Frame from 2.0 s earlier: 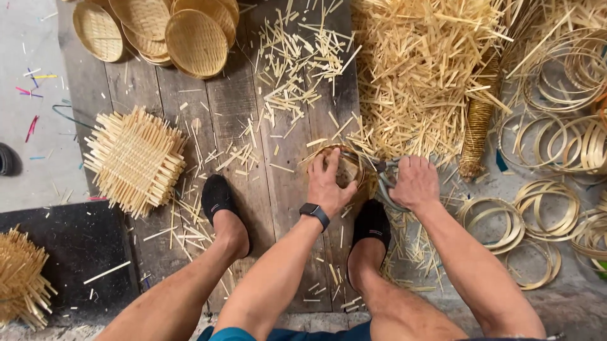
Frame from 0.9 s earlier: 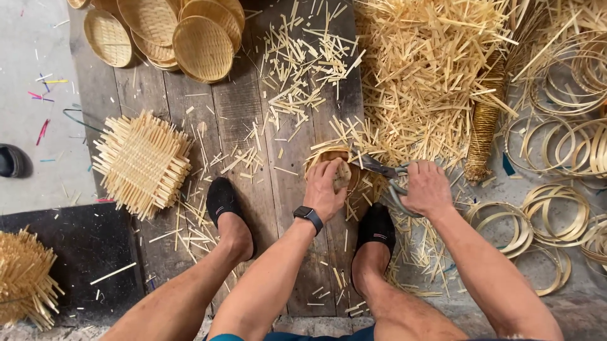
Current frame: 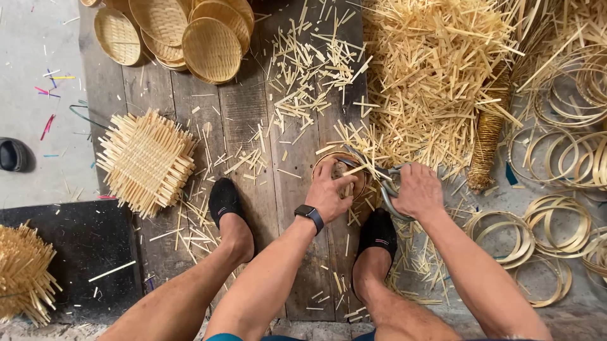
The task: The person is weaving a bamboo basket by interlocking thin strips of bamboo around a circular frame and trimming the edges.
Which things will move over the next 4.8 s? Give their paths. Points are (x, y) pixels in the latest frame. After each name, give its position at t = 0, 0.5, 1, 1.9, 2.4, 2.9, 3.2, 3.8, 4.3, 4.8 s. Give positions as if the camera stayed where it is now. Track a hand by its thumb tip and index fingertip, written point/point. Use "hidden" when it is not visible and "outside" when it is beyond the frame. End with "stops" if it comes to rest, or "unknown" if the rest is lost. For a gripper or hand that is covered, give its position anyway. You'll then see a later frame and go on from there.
large metal scissors: (385, 177) (389, 177) (429, 165) stops
round wooden mold with block handle: (341, 176) (342, 176) (337, 184) (336, 185) (352, 191) (364, 196) (375, 193) (331, 193) (335, 185) (323, 180)
small round woven bamboo basket: (340, 176) (343, 176) (339, 182) (336, 187) (334, 184) (311, 197) (240, 84) outside stops
woven bamboo mat shaped into a basket: (146, 161) (146, 161) (146, 161) (146, 161) (146, 161) (146, 161) (146, 161) (146, 161) (153, 153) (122, 145)
left hand: (348, 195)/(352, 175) (344, 195)/(354, 183) (331, 153)/(326, 153) (321, 195)/(324, 192) (332, 192)/(330, 174) (301, 164)/(306, 165) (216, 88)/(227, 90) (313, 181)/(311, 176) (187, 174)/(170, 164) (100, 137)/(101, 142)
right hand: (386, 187)/(410, 176) (395, 187)/(411, 179) (408, 188)/(418, 184) (357, 193)/(357, 196) (349, 191)/(356, 185) (371, 195)/(368, 198) (389, 193)/(376, 198) (354, 187)/(348, 180) (359, 189)/(354, 183) (370, 176)/(366, 172)

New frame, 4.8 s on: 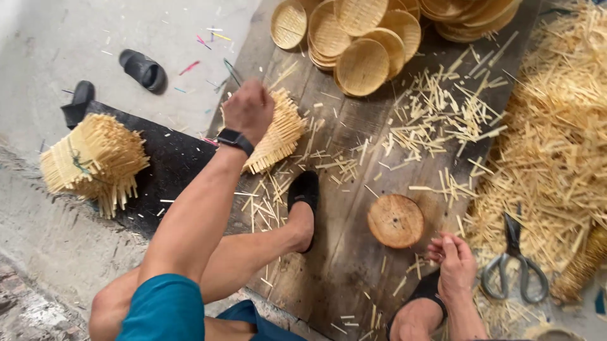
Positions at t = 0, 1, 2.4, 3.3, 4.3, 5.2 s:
woven bamboo mat shaped into a basket: (266, 106) (399, 221) (416, 219) stops
thin bamboo hoop: outside outside (456, 267) (452, 230) (419, 222) (414, 221)
left hand: (262, 93)/(260, 97) (371, 213)/(366, 205) (457, 221)/(461, 227) (419, 175)/(424, 191) (397, 203)/(394, 198) (388, 213)/(388, 203)
right hand: (447, 242)/(442, 236) (417, 240)/(425, 234) (479, 245)/(493, 234) (525, 229)/(491, 230) (445, 228)/(453, 227) (445, 228)/(450, 230)

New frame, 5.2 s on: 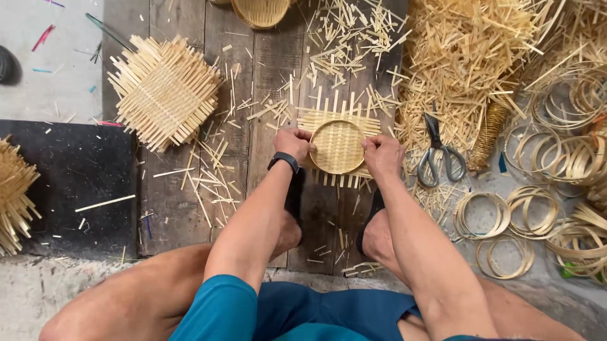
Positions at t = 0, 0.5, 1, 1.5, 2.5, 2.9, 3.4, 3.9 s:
woven bamboo mat shaped into a basket: (338, 145) (338, 145) (335, 150) (351, 148) (341, 147) (340, 158) (341, 163) (372, 148)
thin bamboo hoop: (338, 147) (339, 151) (337, 154) (349, 150) (341, 151) (340, 162) (339, 162) hidden
left hand: (314, 147)/(310, 138) (316, 146)/(310, 144) (316, 143)/(310, 135) (349, 122)/(349, 121) (343, 122)/(340, 124) (330, 123)/(327, 124) (327, 140)/(323, 140) (354, 177)/(362, 166)
right hand: (366, 142)/(369, 143) (365, 144)/(370, 145) (357, 150)/(364, 156) (340, 173)/(338, 185) (359, 135)/(363, 142) (353, 130)/(354, 130) outside (443, 176)/(449, 173)

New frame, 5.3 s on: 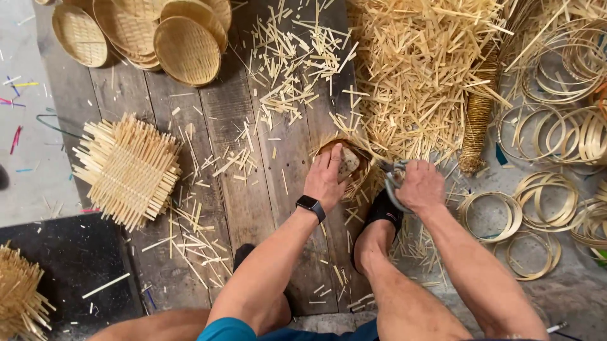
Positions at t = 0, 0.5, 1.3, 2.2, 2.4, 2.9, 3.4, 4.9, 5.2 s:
large metal scissors: (391, 170) (394, 173) (391, 167) (389, 166) (381, 165) (377, 162) (385, 173) (413, 155) (413, 155)
round wooden mold with block handle: (345, 165) (341, 169) (340, 167) (338, 165) (339, 168) (331, 170) (330, 173) (339, 191) (339, 175)
woven bamboo mat shaped into a basket: (346, 165) (357, 168) (352, 167) (350, 166) (350, 168) (338, 172) (337, 176) (352, 190) (347, 182)
thin bamboo hoop: hidden hidden hidden hidden hidden hidden (329, 170) (338, 186) (337, 177)
left hand: (345, 183)/(338, 144) (340, 183)/(337, 141) (343, 188)/(332, 149) (336, 188)/(337, 150) (333, 187)/(343, 151) (317, 185)/(348, 162) (333, 192)/(319, 151) (333, 162)/(331, 160) (311, 167)/(317, 169)
right hand: (393, 179)/(412, 168) (402, 178)/(415, 173) (403, 171)/(416, 168) (403, 174)/(416, 175) (385, 172)/(408, 160) (392, 170)/(402, 160) (388, 186)/(407, 168) (360, 180)/(361, 179) (360, 186)/(354, 189)

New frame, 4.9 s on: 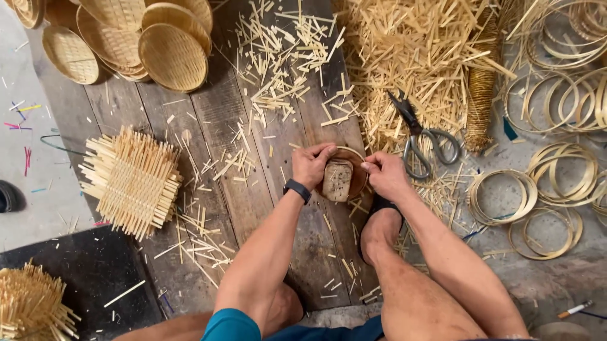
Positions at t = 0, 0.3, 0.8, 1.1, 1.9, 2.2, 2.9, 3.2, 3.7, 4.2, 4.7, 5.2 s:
round wooden mold with block handle: (340, 177) (339, 161) (335, 167) (336, 177) (348, 184) (320, 178) (310, 169) (303, 165) (303, 165) hidden hidden hidden
woven bamboo mat shaped into a basket: (341, 174) (336, 167) (326, 167) (288, 179) outside outside outside outside outside outside hidden hidden
thin bamboo hoop: (341, 172) (339, 164) (336, 164) (331, 160) hidden hidden hidden hidden hidden hidden hidden hidden
square woven bamboo mat: (132, 181) (132, 181) (132, 181) (132, 181) (132, 181) (132, 181) (138, 172) (132, 168) (61, 143) (301, 160) (307, 160) (310, 158)
left hand: (333, 149)/(332, 146) (312, 156)/(319, 157) (314, 168)/(317, 162) (323, 161)/(324, 151) (197, 86)/(222, 98) (312, 164)/(318, 164) (172, 188)/(164, 182) (131, 181)/(132, 183) (108, 172)/(98, 170) (313, 195)/(298, 184) (285, 165)/(278, 163) (299, 174)/(279, 138)
right hand: (363, 164)/(365, 162) (363, 171)/(358, 173) (365, 166)/(369, 177) (338, 172)/(338, 170) (375, 170)/(365, 173) (351, 162)/(332, 158) (351, 167)/(350, 173) (351, 164)/(350, 168) (350, 152)/(345, 156) (337, 162)/(336, 154) stops

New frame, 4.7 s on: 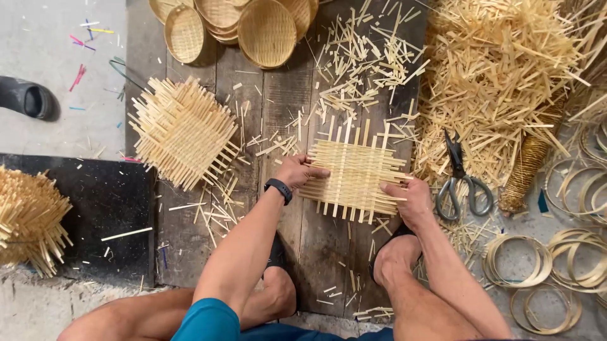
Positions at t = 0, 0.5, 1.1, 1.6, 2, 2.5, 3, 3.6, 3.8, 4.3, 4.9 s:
square woven bamboo mat: (354, 173) (359, 173) (366, 171) (371, 171) (365, 179) stops
thin bamboo hoop: (517, 260) (517, 260) (517, 260) (539, 268) (546, 268) (413, 267) (361, 189) (363, 196) (359, 185) (364, 198) (365, 187)
left hand: (328, 170)/(319, 165) (342, 183)/(336, 143) (349, 198)/(368, 176) (351, 202)/(368, 176) (375, 178)/(373, 149) (387, 152)/(380, 204) (347, 136)/(361, 154) (351, 141)/(341, 161) (337, 139)/(337, 156) (357, 147)/(350, 168) (348, 157)/(346, 160)
right hand: (382, 187)/(382, 178) (383, 186)/(386, 179) (495, 226)/(504, 226) (542, 259)/(559, 257) (567, 257)/(569, 253) (397, 214)/(395, 204) (407, 154)/(404, 149) (421, 154)/(410, 178) (414, 169)/(400, 165) (421, 163)/(409, 184) (405, 181)/(402, 175)

